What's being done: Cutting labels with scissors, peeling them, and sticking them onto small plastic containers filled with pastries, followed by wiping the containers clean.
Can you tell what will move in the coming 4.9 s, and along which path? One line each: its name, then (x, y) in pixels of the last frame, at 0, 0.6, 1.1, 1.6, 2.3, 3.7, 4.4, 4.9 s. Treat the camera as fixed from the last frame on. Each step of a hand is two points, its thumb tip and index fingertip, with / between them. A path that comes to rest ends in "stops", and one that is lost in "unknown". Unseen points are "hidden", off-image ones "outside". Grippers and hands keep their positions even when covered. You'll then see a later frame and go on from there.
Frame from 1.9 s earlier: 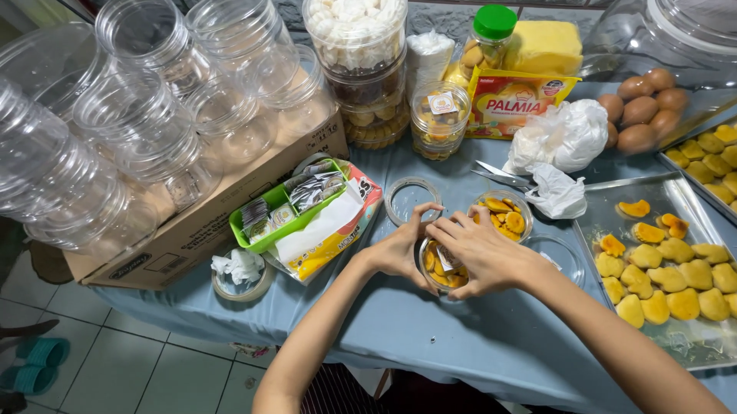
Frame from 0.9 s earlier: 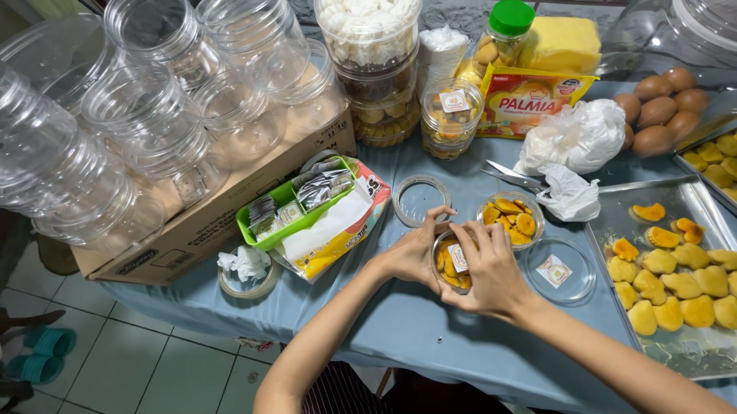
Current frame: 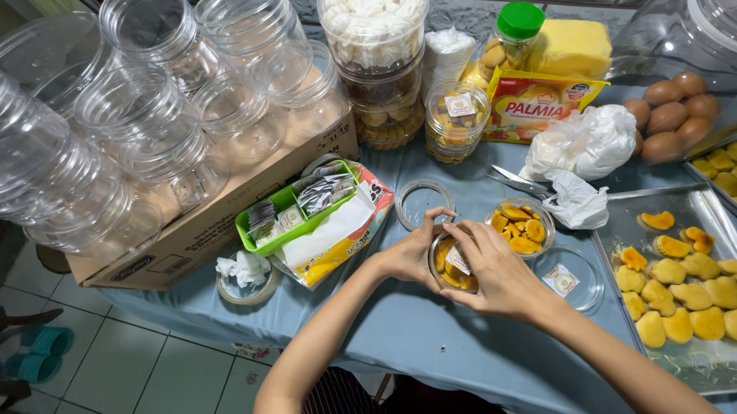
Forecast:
small clear pastry container: (457, 263) (462, 266) (460, 265) (461, 262) (460, 259) (463, 257) (461, 246) (461, 244)
clear round lid with label: (459, 260) (465, 261) (463, 262) (463, 258) (465, 253) (514, 306) (505, 310) (505, 310)
left hand: (450, 294)/(453, 216) (450, 296)/(454, 215) (449, 294)/(451, 213) (447, 293)/(447, 214) (447, 287)/(448, 211) (447, 287)/(448, 214) (457, 278)/(456, 216) (458, 279)/(453, 213)
right hand: (444, 293)/(445, 227) (459, 300)/(449, 228) (453, 298)/(447, 215) (455, 294)/(437, 227) (447, 287)/(447, 221) (506, 351)/(528, 288) (522, 287)/(521, 268) (512, 218)/(517, 210)

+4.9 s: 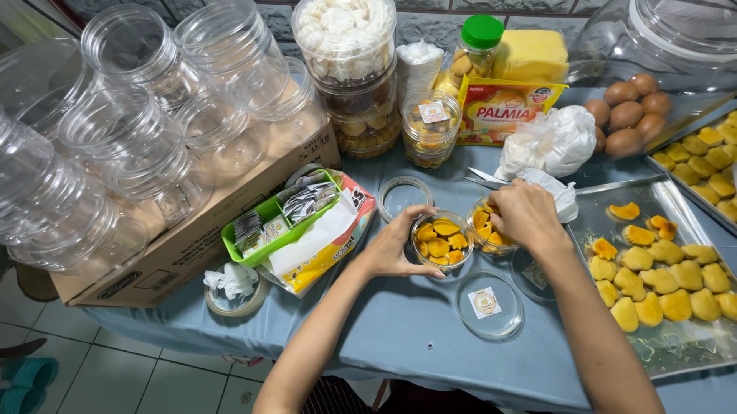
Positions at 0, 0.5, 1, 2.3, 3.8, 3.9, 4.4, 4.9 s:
orange-glazed pastry piece: hidden hidden hidden (492, 207) (475, 206) (449, 220) hidden hidden
left hand: (440, 277)/(432, 214) (439, 271)/(430, 208) (438, 270)/(431, 206) (437, 268)/(430, 208) (435, 275)/(428, 204) (436, 275)/(428, 205) (439, 274)/(438, 228) (441, 277)/(443, 223)
right hand: (490, 217)/(495, 209) (456, 234)/(457, 220) (442, 243)/(449, 246) (500, 216)/(500, 209) (478, 209)/(481, 202) (458, 221)/(457, 213) (482, 213)/(480, 211) (497, 242)/(503, 231)

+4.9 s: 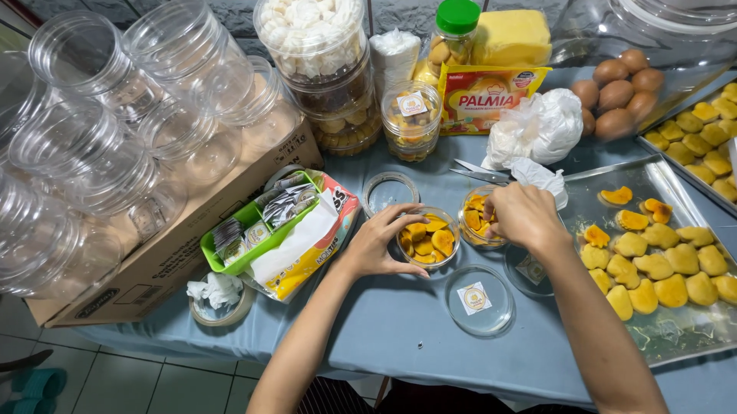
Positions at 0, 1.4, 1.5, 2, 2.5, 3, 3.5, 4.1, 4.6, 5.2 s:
clear round lid with label: (479, 301) (478, 304) (477, 303) (465, 256) (436, 243) stops
left hand: (429, 277)/(428, 220) (428, 284)/(422, 238) (427, 284)/(425, 232) (429, 290)/(426, 210) (424, 273)/(424, 211) (426, 273)/(426, 208) (424, 275)/(427, 204) stops
right hand: (488, 235)/(493, 224) (460, 330)/(467, 260) (455, 334)/(469, 268) (466, 285)/(490, 220) (424, 273)/(463, 257) (419, 271)/(418, 235) (417, 270)/(418, 236) (416, 268)/(420, 233) (415, 267)/(418, 233) (408, 261)/(422, 231)

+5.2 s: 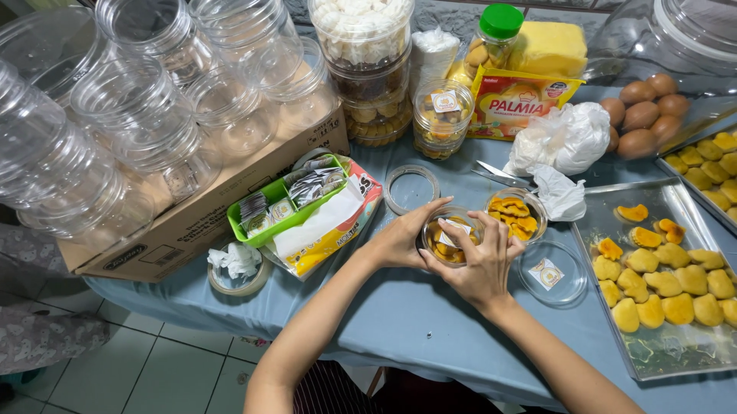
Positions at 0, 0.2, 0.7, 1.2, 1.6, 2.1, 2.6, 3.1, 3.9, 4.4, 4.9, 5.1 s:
clear round lid with label: (453, 235) (453, 237) (449, 249) (450, 246) (447, 245) (448, 249) (449, 252) (450, 254) (451, 241) (451, 244) (453, 242) (454, 249)
left hand: (441, 268)/(453, 199) (439, 271)/(451, 204) (436, 281)/(451, 196) (435, 283)/(454, 194) (434, 282)/(449, 192) (430, 284)/(454, 195) (432, 285)/(458, 198) (432, 287)/(458, 198) (439, 275)/(447, 205) (441, 278)/(449, 207) (446, 274)/(450, 201) (438, 281)/(450, 196)
right hand: (425, 252)/(443, 224) (423, 257)/(443, 222) (426, 272)/(451, 221) (428, 271)/(446, 222) (423, 268)/(444, 220) (427, 276)/(440, 224) (428, 280)/(437, 228) (429, 282)/(437, 229) (423, 257)/(451, 218) (424, 259)/(453, 222) (426, 255)/(455, 217) (428, 274)/(443, 225)

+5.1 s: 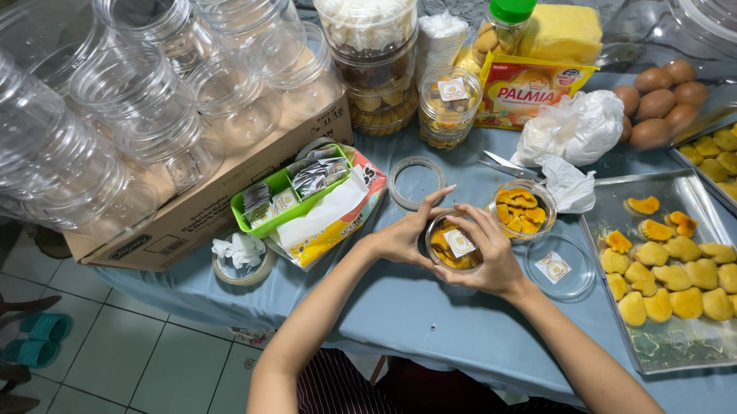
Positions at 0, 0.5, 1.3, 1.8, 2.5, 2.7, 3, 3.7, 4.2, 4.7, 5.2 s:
small clear pastry container: (456, 244) (456, 243) (455, 240) (455, 237) (456, 241) (453, 240) (456, 239) (472, 227) (415, 163) (398, 154) (389, 155)
clear round lid with label: (458, 241) (459, 241) (457, 238) (457, 235) (457, 240) (455, 239) (458, 238) (487, 225) (415, 156) (398, 147) (389, 146)
thin roll of clear tape: (417, 183) (417, 183) (417, 183) (417, 183) (417, 183) (417, 183) (417, 183) (430, 220) (423, 226) (423, 224) (430, 220)
left hand: (442, 273)/(456, 187) (441, 273)/(459, 189) (442, 271)/(458, 186) (444, 269)/(452, 185) (441, 278)/(456, 187) (441, 271)/(456, 194) (444, 269)/(456, 204) (426, 234)/(450, 215) (441, 244)/(432, 236) (441, 239)/(433, 235) (442, 258)/(436, 235)
right hand: (432, 266)/(448, 217) (431, 261)/(453, 215) (428, 259)/(452, 212) (429, 256)/(455, 210) (430, 261)/(450, 215) (428, 260)/(451, 216) (431, 261)/(455, 214) (457, 247)/(490, 216) (393, 177)/(402, 158) (394, 173)/(416, 153) (469, 204)/(465, 188)

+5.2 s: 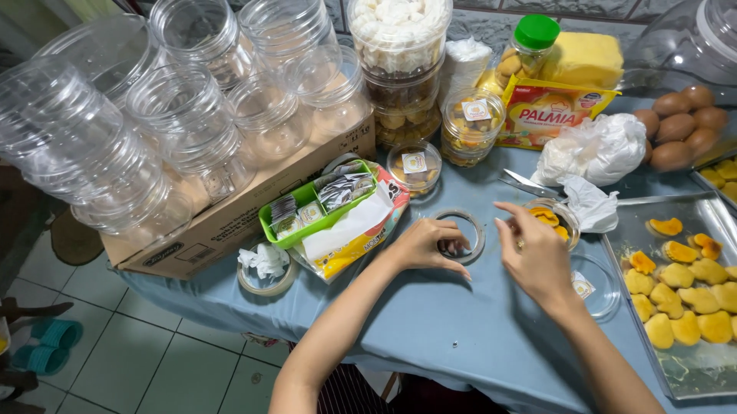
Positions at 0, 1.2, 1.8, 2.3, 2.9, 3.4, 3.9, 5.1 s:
clear round lid with label: (588, 287) (591, 237) (557, 227) (556, 225) (554, 223) (552, 220) (554, 220) (544, 215)
left hand: (469, 274)/(463, 251) (553, 261)/(529, 198) (547, 261)/(529, 199) (551, 260)/(532, 200) (553, 259)/(533, 197) (551, 258)/(527, 196) (552, 261)/(525, 195) (553, 251)/(526, 189)
right hand: (498, 222)/(494, 205) (553, 256)/(618, 242) (533, 249)/(561, 221) (537, 249)/(562, 221) (539, 250)/(566, 226) (558, 249)/(588, 217) (562, 253)/(596, 212) (579, 247)/(597, 217)

